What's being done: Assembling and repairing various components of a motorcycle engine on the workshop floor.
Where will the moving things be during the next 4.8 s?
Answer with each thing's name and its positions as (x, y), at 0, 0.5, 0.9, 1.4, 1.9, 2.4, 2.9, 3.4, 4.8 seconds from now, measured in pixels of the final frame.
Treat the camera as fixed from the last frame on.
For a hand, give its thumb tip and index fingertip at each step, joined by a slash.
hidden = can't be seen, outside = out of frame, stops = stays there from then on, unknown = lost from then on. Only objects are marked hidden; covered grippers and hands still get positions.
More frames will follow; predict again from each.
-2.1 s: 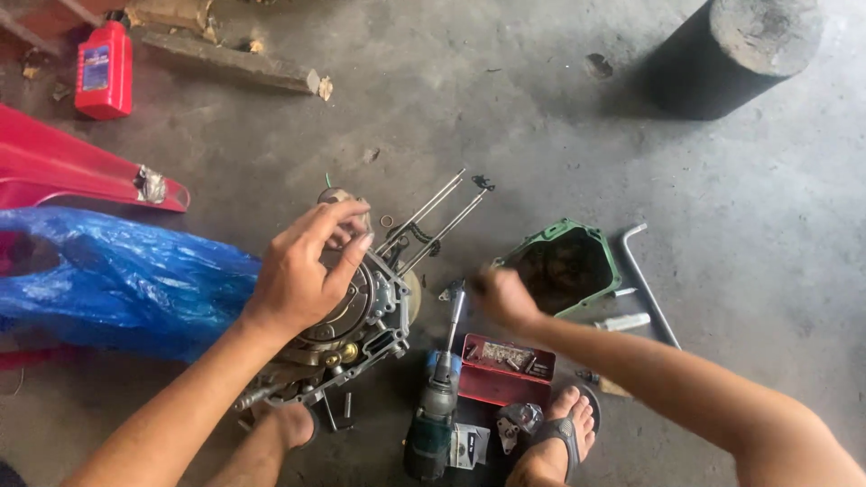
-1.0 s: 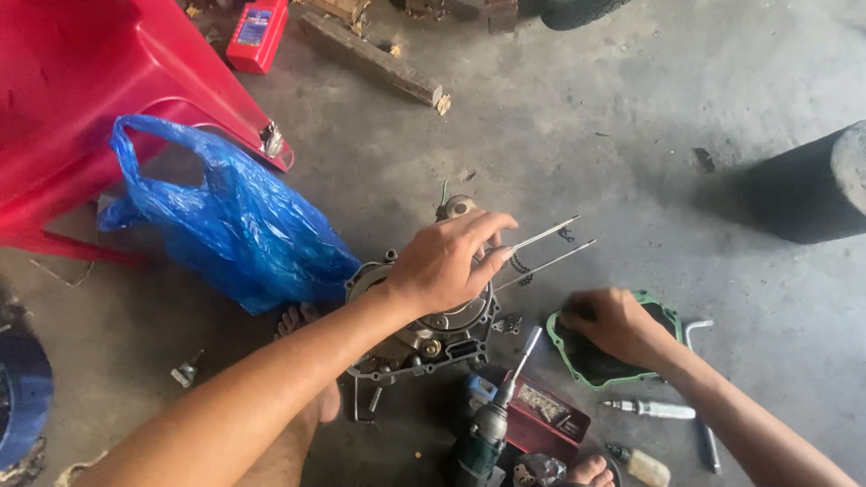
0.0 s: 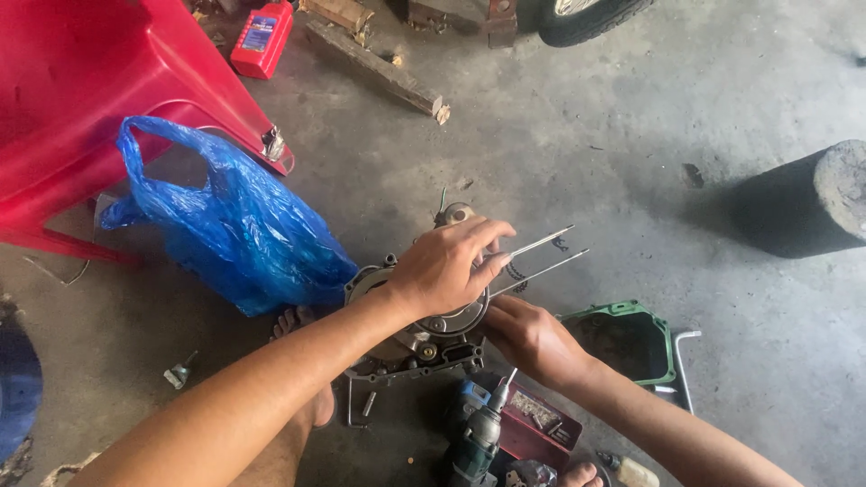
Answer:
motorcycle engine crankcase with long studs: (422, 314) (423, 313) (423, 314) (426, 312) (429, 312) (441, 311) (437, 311) stops
right hand: (488, 339)/(479, 325) (489, 346)/(481, 324) (487, 340)/(482, 319) (486, 342)/(492, 310) (476, 331)/(489, 321) (478, 334)/(478, 319) (489, 340)/(481, 319) (485, 338)/(484, 321) (484, 340)/(480, 326)

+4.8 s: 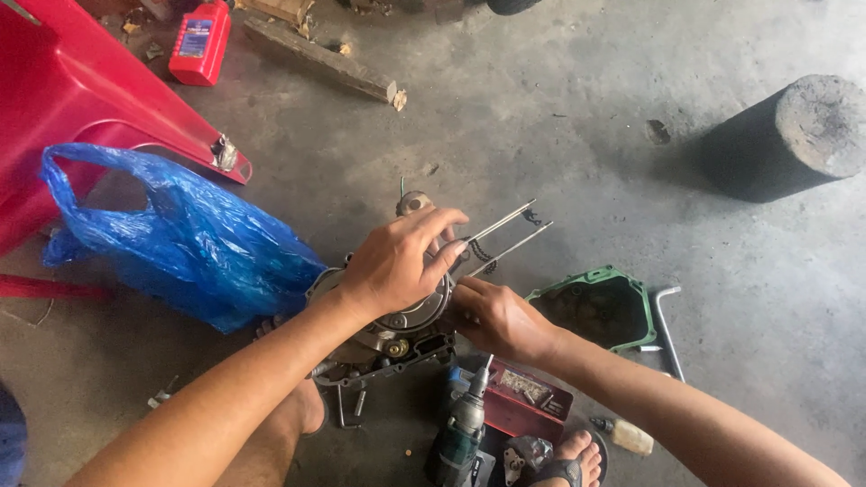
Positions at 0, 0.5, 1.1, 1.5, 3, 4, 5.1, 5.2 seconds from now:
silver hand impact driver: (650, 378) (650, 378) (650, 378) (650, 378) (620, 376) (568, 217) (471, 223) (470, 225)
left hand: (460, 245)/(462, 221) (461, 244)/(464, 218) (460, 248)/(464, 220) (453, 245)/(461, 217) (454, 245)/(456, 220) (458, 280)/(469, 247) (454, 275)/(446, 258) (456, 277)/(445, 257)
right hand: (453, 329)/(448, 316) (451, 330)/(452, 308) (456, 326)/(446, 307) (438, 335)/(443, 317) (620, 376)/(616, 396) (559, 262)/(553, 236) (468, 263)/(477, 224) (470, 262)/(482, 222)

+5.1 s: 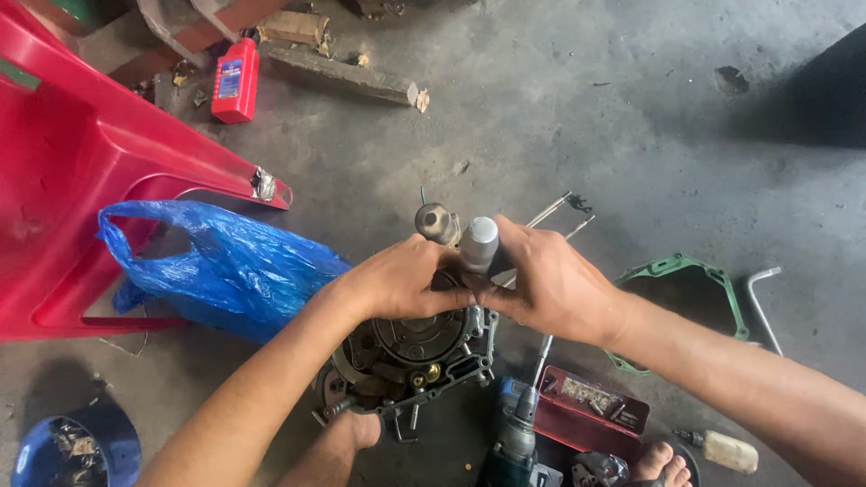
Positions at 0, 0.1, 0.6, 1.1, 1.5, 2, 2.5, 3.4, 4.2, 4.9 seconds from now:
silver hand impact driver: (479, 249) (479, 253) (482, 256) (480, 268) (477, 272) (474, 276) (469, 287) (480, 282) (479, 283) (470, 276)
right hand: (479, 295)/(485, 251) (481, 294)/(488, 249) (474, 284)/(488, 238) (475, 292)/(476, 248) (471, 298)/(489, 260) (470, 293)/(490, 254) (471, 300)/(477, 260) (476, 298)/(481, 252) (475, 306)/(489, 265) (472, 297)/(465, 251)

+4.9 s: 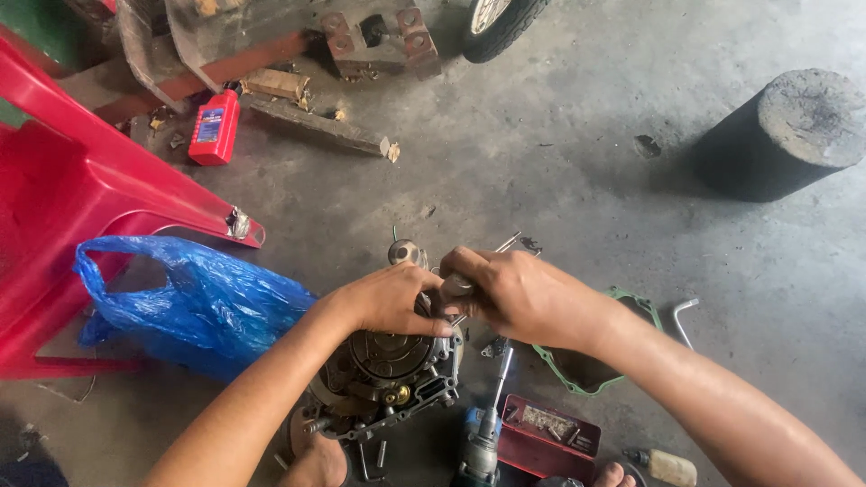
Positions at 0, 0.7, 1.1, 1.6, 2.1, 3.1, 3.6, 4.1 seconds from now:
silver hand impact driver: (456, 289) (462, 330) (455, 335) (442, 345) (434, 343) (436, 351) (438, 350) (425, 348)
left hand: (449, 335)/(440, 309) (453, 373)/(433, 339) (448, 374)/(438, 337) (456, 374)/(449, 343) (453, 374)/(446, 354) (457, 383)/(464, 356) (456, 380)/(446, 347) (444, 367)/(449, 343)
right hand: (452, 316)/(445, 276) (463, 358)/(470, 317) (454, 364)/(454, 323) (446, 365)/(461, 331) (426, 378)/(451, 338) (447, 383)/(446, 337) (433, 388)/(445, 343) (408, 354)/(427, 343)

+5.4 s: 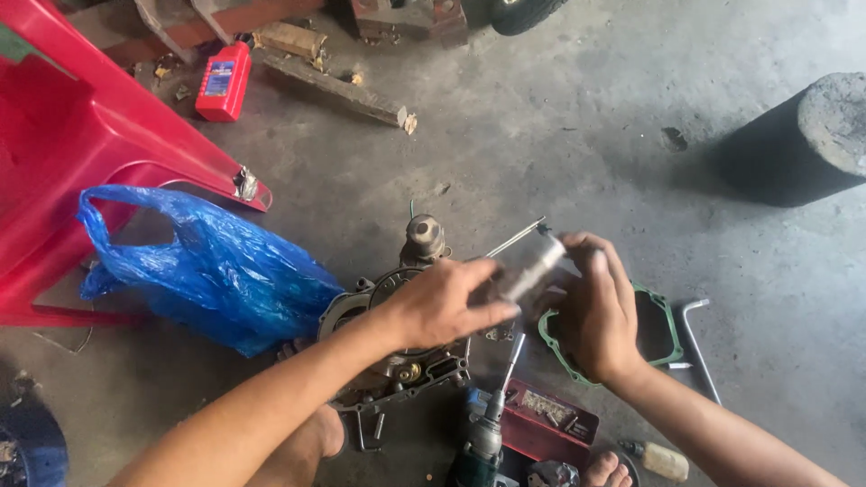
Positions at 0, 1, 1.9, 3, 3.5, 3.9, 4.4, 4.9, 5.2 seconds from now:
silver hand impact driver: (525, 275) (511, 252) (509, 254) (530, 326) (520, 365) (516, 360) (510, 360) (487, 361) (491, 363)
left hand: (511, 316)/(499, 295) (508, 288)/(500, 274) (506, 291)/(493, 278) (510, 359)/(511, 308) (494, 375)/(501, 336) (492, 371)/(500, 333) (491, 374)/(500, 336) (486, 382)/(494, 350) (484, 388)/(497, 358)
right hand: (565, 268)/(548, 257) (477, 308)/(484, 319) (476, 300)/(484, 314) (539, 357)/(550, 298) (536, 387)/(533, 343) (534, 383)/(529, 342) (527, 389)/(512, 343) (518, 403)/(501, 352) (527, 407)/(511, 363)

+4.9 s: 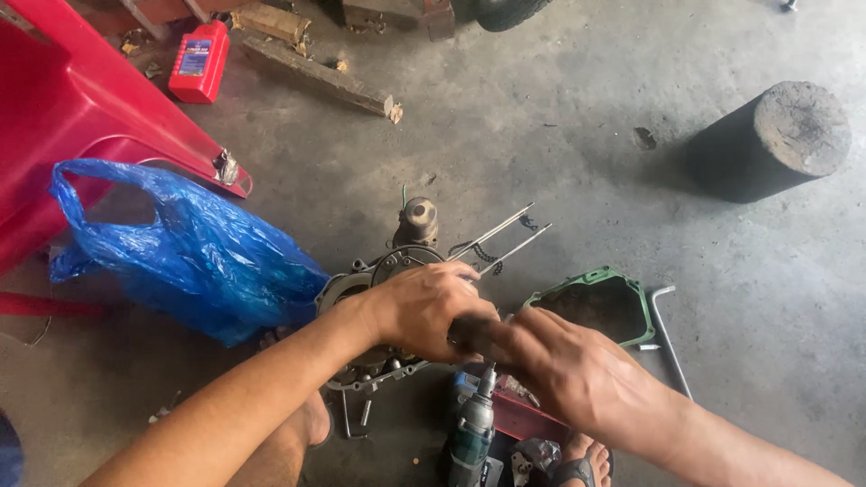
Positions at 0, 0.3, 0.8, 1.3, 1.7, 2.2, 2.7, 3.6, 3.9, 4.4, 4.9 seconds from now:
right hand: (511, 374)/(497, 325) (519, 379)/(504, 338) (527, 385)/(505, 346) (507, 382)/(509, 347) (523, 388)/(506, 351) (503, 378)/(504, 344) (502, 377)/(499, 344) (494, 380)/(494, 341) (490, 374)/(505, 350) (498, 373)/(489, 342) (486, 379)/(487, 339)

